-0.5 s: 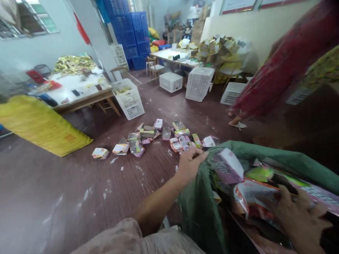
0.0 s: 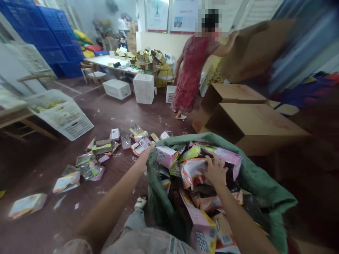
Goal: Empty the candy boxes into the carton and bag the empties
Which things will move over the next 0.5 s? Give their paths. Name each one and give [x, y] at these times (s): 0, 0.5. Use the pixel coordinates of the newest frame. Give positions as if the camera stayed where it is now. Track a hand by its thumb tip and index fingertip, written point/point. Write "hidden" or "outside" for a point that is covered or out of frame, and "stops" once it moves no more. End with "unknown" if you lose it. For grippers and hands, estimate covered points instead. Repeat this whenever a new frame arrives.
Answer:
green woven sack: [196, 180] [207, 190]
right hand: [202, 165]/[206, 156] [195, 169]/[201, 159]

